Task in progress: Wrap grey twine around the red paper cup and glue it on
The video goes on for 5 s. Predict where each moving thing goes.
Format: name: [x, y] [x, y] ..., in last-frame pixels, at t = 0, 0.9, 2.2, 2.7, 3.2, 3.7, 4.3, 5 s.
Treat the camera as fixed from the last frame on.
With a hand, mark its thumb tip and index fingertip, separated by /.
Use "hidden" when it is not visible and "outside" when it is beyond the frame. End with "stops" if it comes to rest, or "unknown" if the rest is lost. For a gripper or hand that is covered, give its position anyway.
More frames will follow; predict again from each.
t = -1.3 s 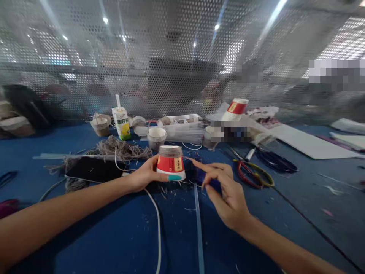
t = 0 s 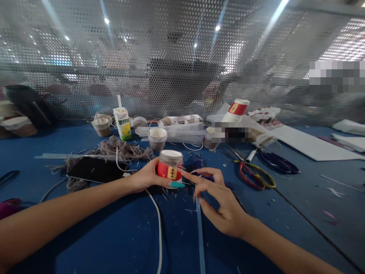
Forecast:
grey twine strand: [171, 160] [166, 159] [172, 156] [174, 159] [172, 155] [171, 158] [169, 152] [168, 152]
left hand: [178, 184]/[179, 164] [173, 184]/[178, 166] [169, 178]/[178, 165] [171, 182]/[180, 167] [168, 178]/[179, 166] [169, 181]/[180, 166] [172, 173]/[178, 162] [176, 174]/[174, 158]
right hand: [205, 196]/[200, 199] [204, 197]/[197, 203] [216, 184]/[213, 195] [209, 190]/[204, 197] [215, 179]/[213, 185] [206, 192]/[200, 194] [217, 179]/[215, 184] [208, 186]/[207, 189]

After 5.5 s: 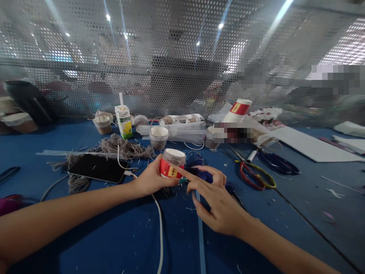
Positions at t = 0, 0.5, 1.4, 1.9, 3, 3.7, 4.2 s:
red paper cup: [172, 165] [172, 164] [170, 166] [173, 168] [167, 157] [163, 152] [161, 150]
blue hot glue gun: [200, 169] [200, 169] [200, 169] [200, 169] [205, 174] [196, 180] [206, 171]
grey twine strand: [174, 158] [174, 159] [172, 155] [177, 158] [170, 145] [164, 140] [162, 137]
left hand: [183, 179]/[176, 161] [180, 176]/[168, 164] [174, 179]/[177, 159] [172, 181]/[179, 165] [159, 163]/[179, 159] [157, 157]/[176, 152] [155, 158]/[174, 149]
right hand: [201, 197]/[193, 194] [190, 192]/[182, 189] [195, 191]/[187, 179] [204, 201]/[193, 189] [206, 179]/[206, 162] [190, 186]/[197, 161] [199, 178]/[213, 158]

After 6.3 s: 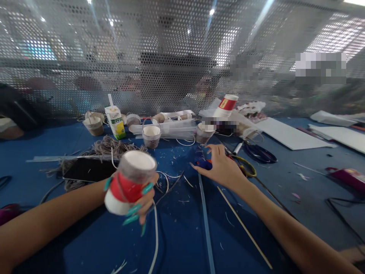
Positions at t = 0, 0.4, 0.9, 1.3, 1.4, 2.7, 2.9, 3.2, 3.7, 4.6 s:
red paper cup: [129, 184] [161, 161] [163, 162] [161, 156] [162, 155] [166, 164] [166, 165] [167, 165] stops
blue hot glue gun: [202, 160] [204, 162] [203, 165] [204, 160] [208, 161] [208, 175] [205, 182] [206, 187] [205, 191] [207, 197]
grey twine strand: [136, 170] [160, 148] [162, 150] [159, 145] [162, 144] [166, 154] [166, 155] [167, 156] [168, 156] [169, 158]
left hand: [132, 171]/[146, 176] [154, 170]/[173, 161] [162, 172]/[173, 162] [164, 167]/[169, 155] [164, 166]/[168, 155] [173, 178]/[175, 162] [173, 178]/[175, 161] [175, 178]/[176, 162] [174, 180]/[175, 162] [172, 184]/[176, 164]
right hand: [196, 162]/[207, 148] [211, 165]/[210, 155] [209, 171]/[208, 163] [204, 164]/[205, 163] [203, 164]/[206, 166] [200, 172]/[200, 173] [198, 181]/[197, 178] [198, 183]/[199, 184] [198, 184]/[202, 188] [201, 186]/[209, 194]

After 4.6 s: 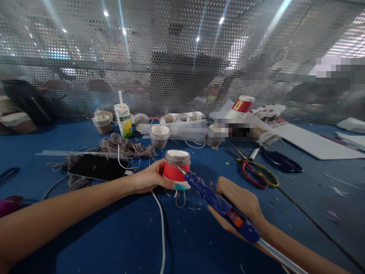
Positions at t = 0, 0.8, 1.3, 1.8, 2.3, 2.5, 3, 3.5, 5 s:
blue hot glue gun: [222, 206] [225, 206] [225, 208] [226, 209] [227, 209] [227, 208] [228, 209] [230, 209] [233, 202]
grey twine strand: [178, 160] [178, 158] [177, 159] [178, 159] [179, 159] [177, 158] [178, 159] [181, 157] [179, 151]
left hand: [181, 188]/[185, 166] [178, 185]/[186, 164] [180, 186]/[186, 168] [178, 185]/[186, 167] [176, 184]/[186, 166] [175, 183]/[185, 166] [175, 184]/[184, 165] [174, 183]/[184, 165] [167, 174]/[180, 160]
right hand: [214, 193]/[225, 203] [217, 193]/[227, 204] [217, 194]/[228, 204] [218, 193]/[229, 206] [218, 192]/[230, 206] [218, 193]/[230, 206] [219, 193]/[232, 207] [222, 192]/[232, 206] [223, 189]/[235, 202]

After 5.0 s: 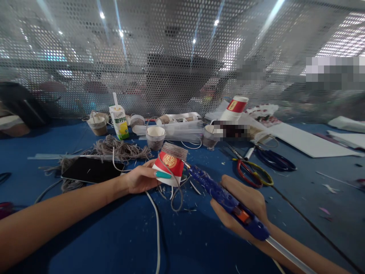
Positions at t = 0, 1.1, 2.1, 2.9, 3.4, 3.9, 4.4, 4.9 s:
blue hot glue gun: [227, 202] [202, 176] [194, 172] stops
grey twine strand: [174, 151] [167, 149] [174, 158] [175, 159] [176, 160] [176, 155] stops
left hand: [162, 175]/[175, 161] [175, 174]/[169, 153] [182, 180]/[168, 157] [180, 179]/[172, 159] [182, 180]/[169, 163] [179, 177]/[173, 161] [173, 182]/[180, 164] [165, 176]/[178, 170]
right hand: [217, 189]/[229, 202] [205, 181]/[207, 164] [198, 203]/[190, 199] [192, 204]/[186, 196] [187, 205]/[177, 191] [195, 205]/[188, 199] [199, 214]/[193, 207] [210, 208]/[206, 209]

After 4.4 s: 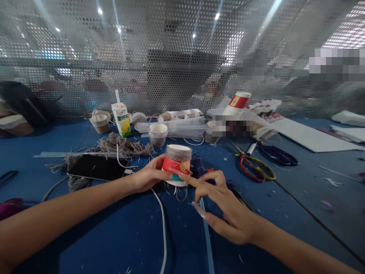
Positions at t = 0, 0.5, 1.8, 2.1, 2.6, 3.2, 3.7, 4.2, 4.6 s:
red paper cup: [177, 165] [176, 164] [179, 172] [180, 173] [179, 171] stops
grey twine strand: [179, 154] [178, 151] [181, 161] [182, 162] [180, 161] [176, 157] stops
left hand: [178, 178]/[183, 160] [170, 172]/[181, 166] [181, 187]/[187, 167] [183, 188]/[187, 165] [187, 186]/[183, 162] [189, 188]/[183, 163] [183, 185]/[188, 168] [176, 187]/[186, 169] [173, 184]/[188, 166]
right hand: [204, 208]/[197, 201] [215, 202]/[211, 203] [238, 199]/[221, 197] [215, 201]/[209, 200] [216, 202]/[209, 201] [213, 205]/[206, 204] [210, 206]/[204, 204] [229, 188]/[215, 196] [241, 173]/[229, 185]

